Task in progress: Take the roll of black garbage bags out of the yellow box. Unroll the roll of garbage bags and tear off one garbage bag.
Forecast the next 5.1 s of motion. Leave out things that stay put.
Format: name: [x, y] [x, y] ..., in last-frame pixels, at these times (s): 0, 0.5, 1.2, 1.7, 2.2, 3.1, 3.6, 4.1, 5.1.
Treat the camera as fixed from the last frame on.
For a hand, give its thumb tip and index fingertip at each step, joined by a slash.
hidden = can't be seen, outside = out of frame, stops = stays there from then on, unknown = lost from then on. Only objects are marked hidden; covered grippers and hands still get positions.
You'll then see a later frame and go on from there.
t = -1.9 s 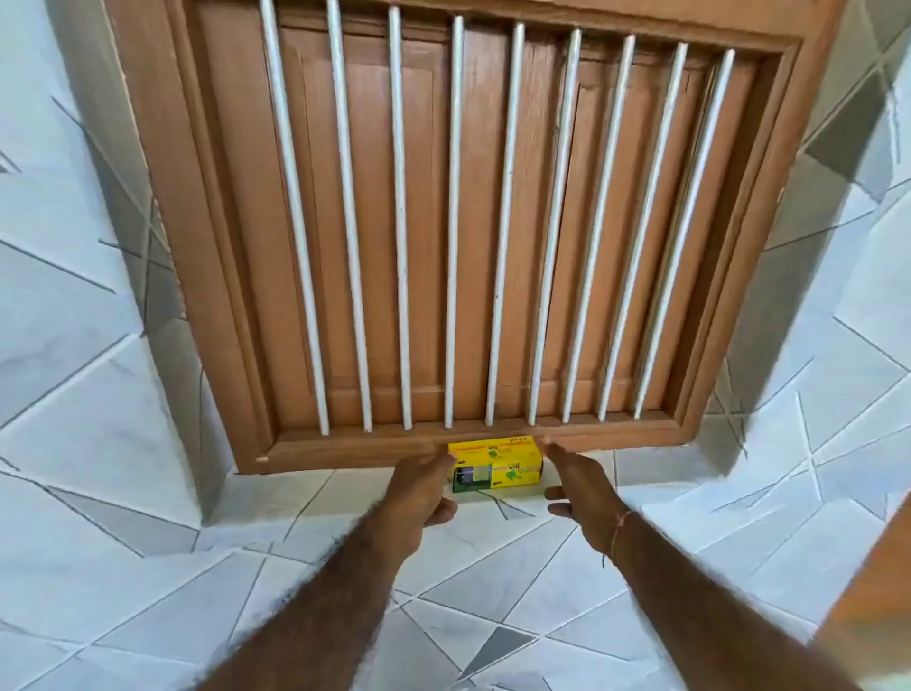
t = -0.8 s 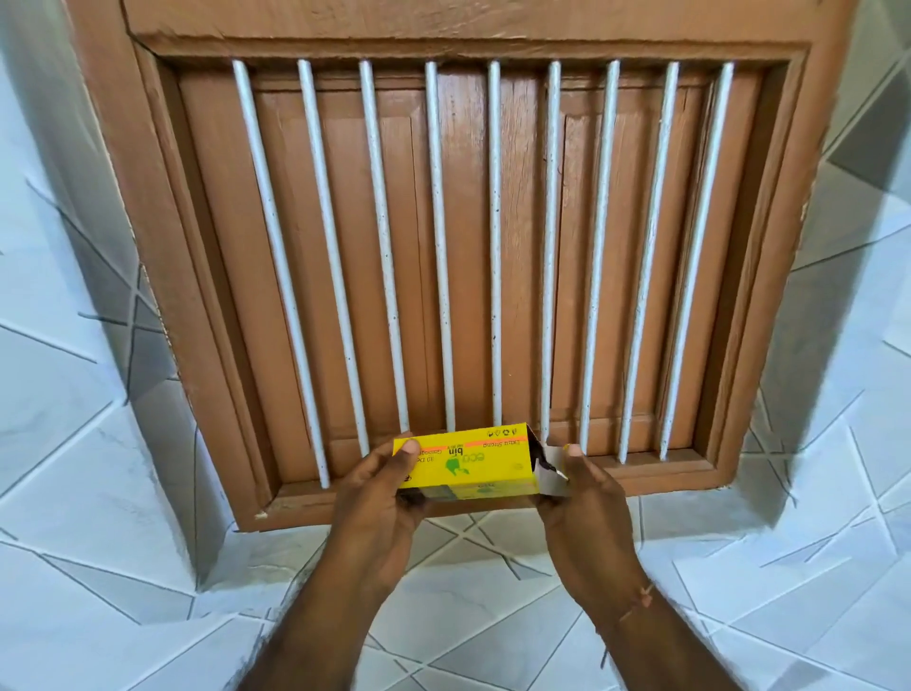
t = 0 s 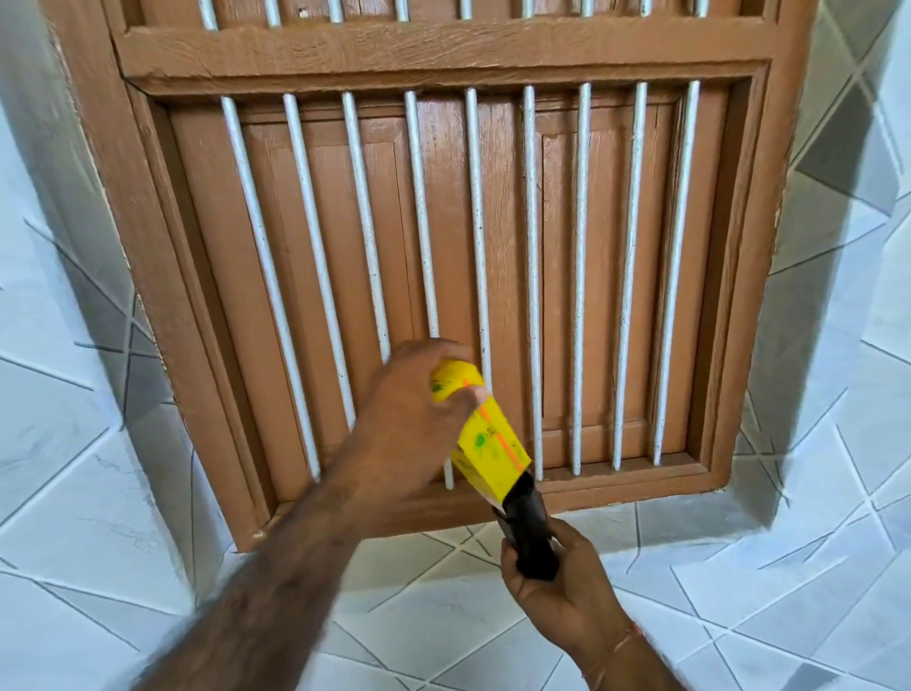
yellow cardboard box: [481, 435] [410, 536] [376, 539] stops
roll of black garbage bags: [528, 524] [559, 518] [465, 525] [471, 567] [508, 571] [535, 612] [526, 589] [556, 612] [549, 574]
single black garbage bag: hidden hidden hidden hidden [428, 523] [416, 600] [407, 663] [426, 631] [352, 603]
left hand: [474, 383]/[470, 349] [376, 517]/[373, 528] [458, 549]/[452, 527] [460, 530]/[460, 519] [375, 519]/[388, 509] unknown
right hand: [530, 515]/[513, 515] [578, 494]/[563, 485] [502, 509]/[494, 508] [445, 566]/[446, 549] [482, 537]/[465, 535] [494, 560]/[493, 546] [471, 550]/[459, 514] [511, 555]/[500, 565] [520, 551]/[501, 526]

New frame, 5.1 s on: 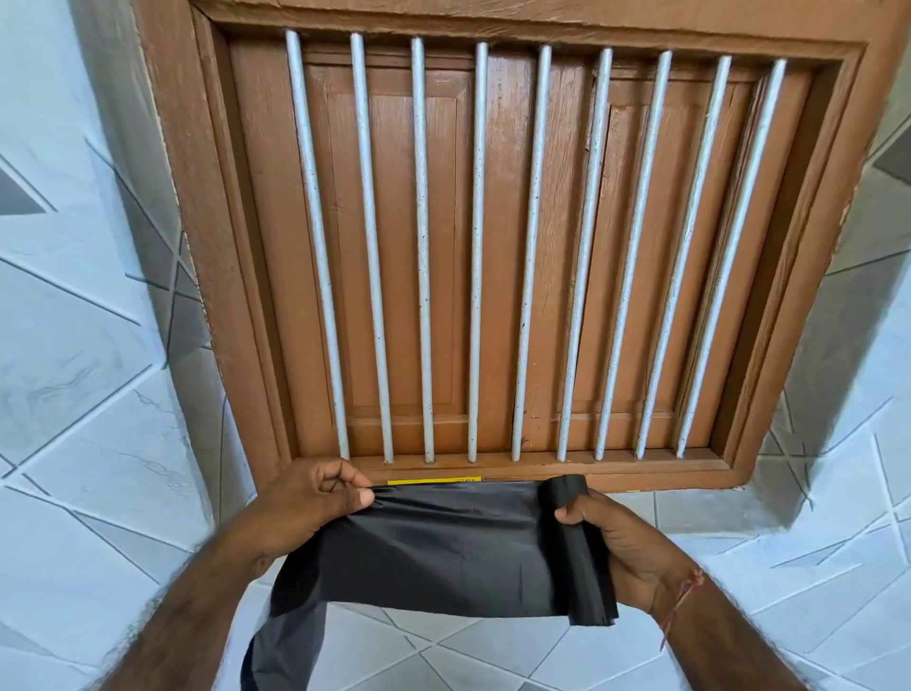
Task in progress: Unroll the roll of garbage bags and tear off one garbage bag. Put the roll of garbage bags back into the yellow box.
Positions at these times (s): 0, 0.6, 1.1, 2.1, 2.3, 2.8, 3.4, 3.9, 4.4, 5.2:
yellow cardboard box: [434, 483] [434, 483] [434, 483] [434, 483] [434, 483] [434, 483] [434, 483] [450, 504] [523, 512] [533, 506]
roll of black garbage bags: [581, 550] [578, 564] [592, 548] [563, 543] [589, 538] [651, 505] [586, 501] [618, 511] [643, 491] [587, 475]
single black garbage bag: [384, 558] [384, 561] [392, 559] [502, 621] [498, 614] [478, 588] [501, 642] [423, 630] [450, 614] [480, 635]
left hand: [374, 491]/[375, 495] [357, 487]/[363, 489] [341, 497]/[348, 495] [519, 538]/[519, 542] [510, 510]/[506, 530] [451, 495]/[452, 521] [542, 579]/[531, 572] [475, 510]/[492, 482] [508, 540]/[516, 483] [541, 541]/[525, 458]
right hand: [554, 524]/[533, 500] [546, 532]/[520, 531] [559, 509]/[535, 508] [517, 531]/[506, 494] [520, 495]/[525, 489] [630, 437]/[635, 452] [593, 474]/[585, 459] [619, 488]/[620, 469] [648, 468]/[652, 452] [582, 454]/[609, 432]

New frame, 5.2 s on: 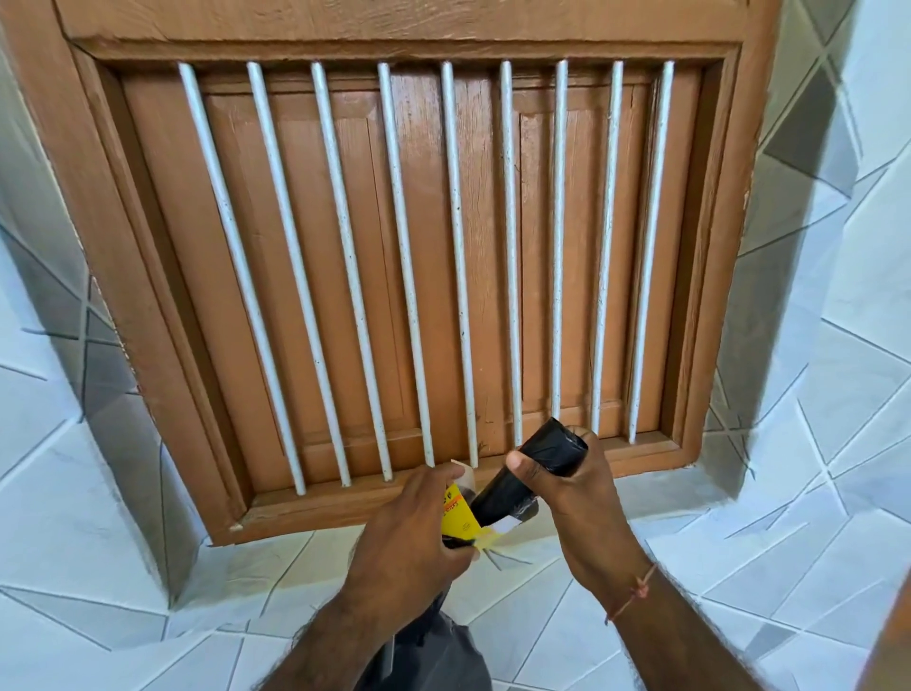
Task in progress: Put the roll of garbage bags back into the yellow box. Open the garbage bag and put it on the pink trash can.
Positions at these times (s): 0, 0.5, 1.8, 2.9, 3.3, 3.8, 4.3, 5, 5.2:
yellow cardboard box: [457, 519] [467, 512] [449, 496] [466, 498] [457, 507] [460, 511] [463, 518] stops
single black garbage bag: [434, 653] [446, 646] [427, 629] [406, 621] [399, 649] [372, 608] [347, 593] outside outside
left hand: [491, 547]/[468, 467] [505, 540]/[479, 462] [495, 528]/[459, 450] [426, 533]/[404, 498] [426, 540]/[427, 518] [347, 483]/[366, 482] [286, 453]/[299, 440] outside outside
right hand: [514, 457]/[544, 432] [480, 474]/[496, 454] [462, 472]/[466, 475] [525, 454]/[511, 465] [490, 484]/[492, 485] [478, 493]/[497, 485] [314, 635]/[325, 593] outside outside

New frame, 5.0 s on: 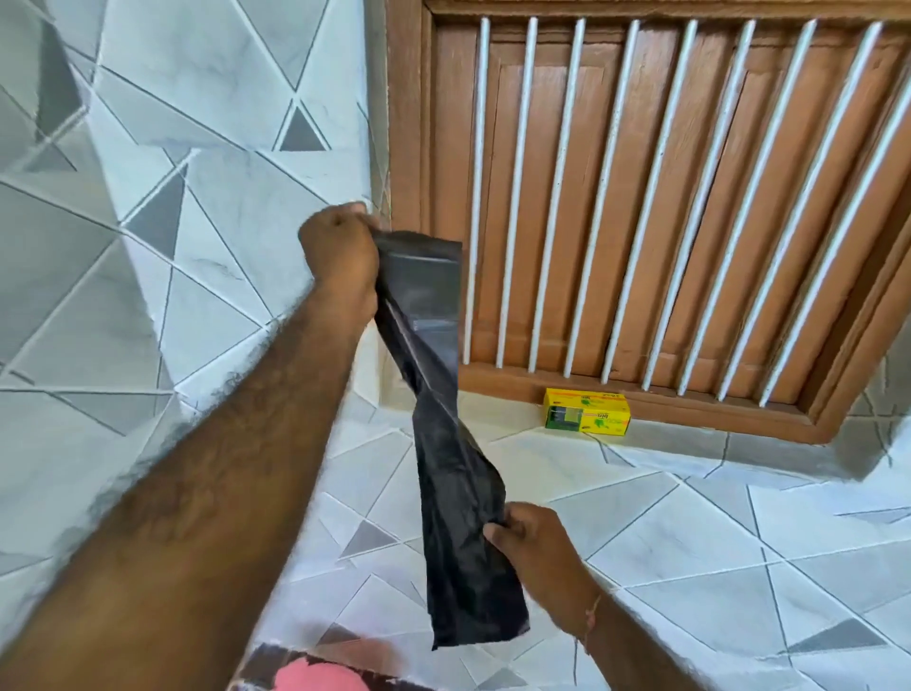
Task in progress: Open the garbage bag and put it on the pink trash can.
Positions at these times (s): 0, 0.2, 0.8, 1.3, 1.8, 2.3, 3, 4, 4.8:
single black garbage bag: [448, 442] [495, 540] outside outside outside outside outside outside outside
left hand: [365, 222]/[383, 218] [343, 329]/[299, 320] outside outside outside outside outside outside outside
right hand: [481, 523]/[484, 546] [494, 527]/[488, 554] [394, 653]/[370, 686] outside outside outside outside outside outside

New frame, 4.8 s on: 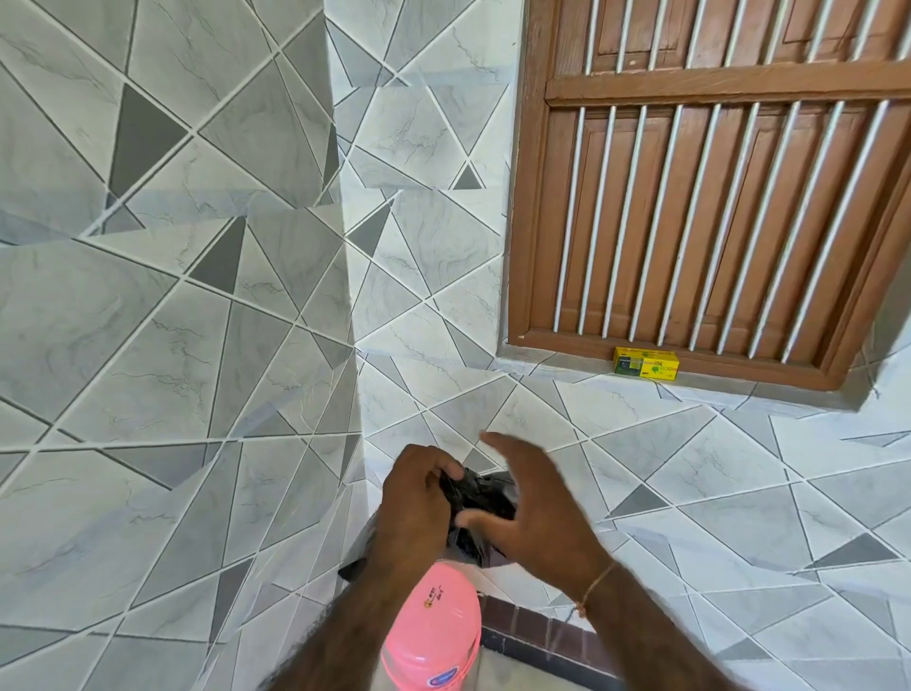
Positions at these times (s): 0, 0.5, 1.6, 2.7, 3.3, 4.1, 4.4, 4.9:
single black garbage bag: [474, 516] [455, 582] [474, 546] [463, 599] [469, 568] [477, 507] [485, 557] [497, 641]
left hand: [423, 485]/[455, 476] [415, 503]/[426, 492] [384, 498]/[404, 462] [446, 492]/[476, 484] [352, 539]/[356, 531] [351, 473]/[347, 452] unknown
right hand: [465, 509]/[475, 445] [499, 491]/[476, 491] [540, 546]/[555, 548] [484, 511]/[482, 508] [561, 518]/[566, 512] [605, 472]/[605, 452] unknown

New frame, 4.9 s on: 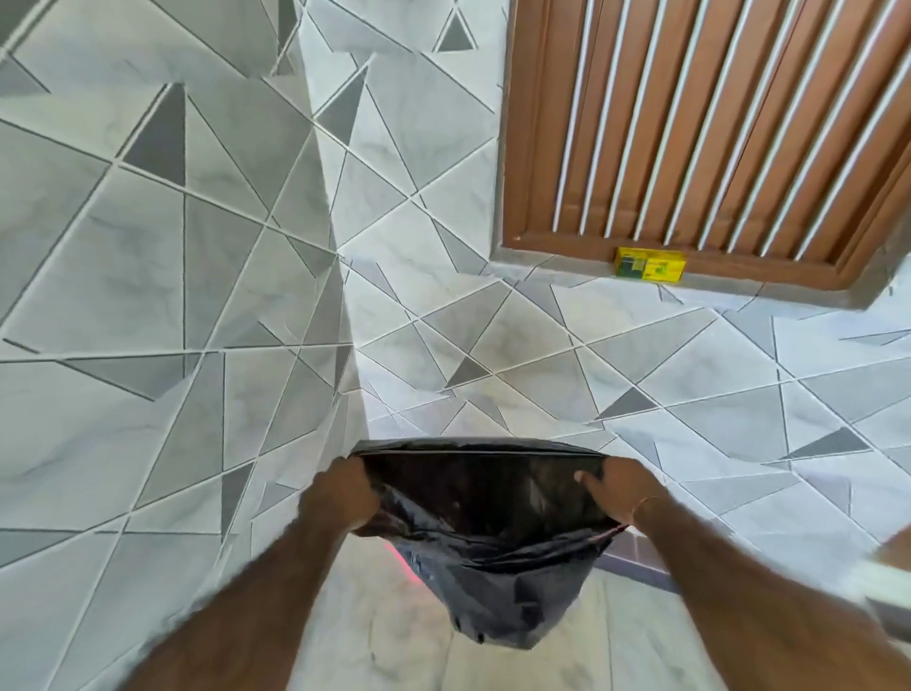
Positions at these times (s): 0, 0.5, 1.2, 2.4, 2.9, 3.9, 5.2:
single black garbage bag: [487, 530] [497, 397] [512, 540] [478, 466] [387, 395] [343, 351] [413, 431]
left hand: [376, 484]/[361, 467] [379, 397]/[379, 367] [401, 512]/[391, 492] [414, 471]/[390, 445] [326, 380]/[314, 373] [300, 366]/[296, 329] [378, 447]/[374, 431]
right hand: [578, 472]/[602, 480] [619, 368]/[616, 356] [593, 487]/[592, 467] [546, 442]/[549, 399] [446, 375]/[459, 347] [381, 335]/[363, 310] [458, 426]/[446, 389]

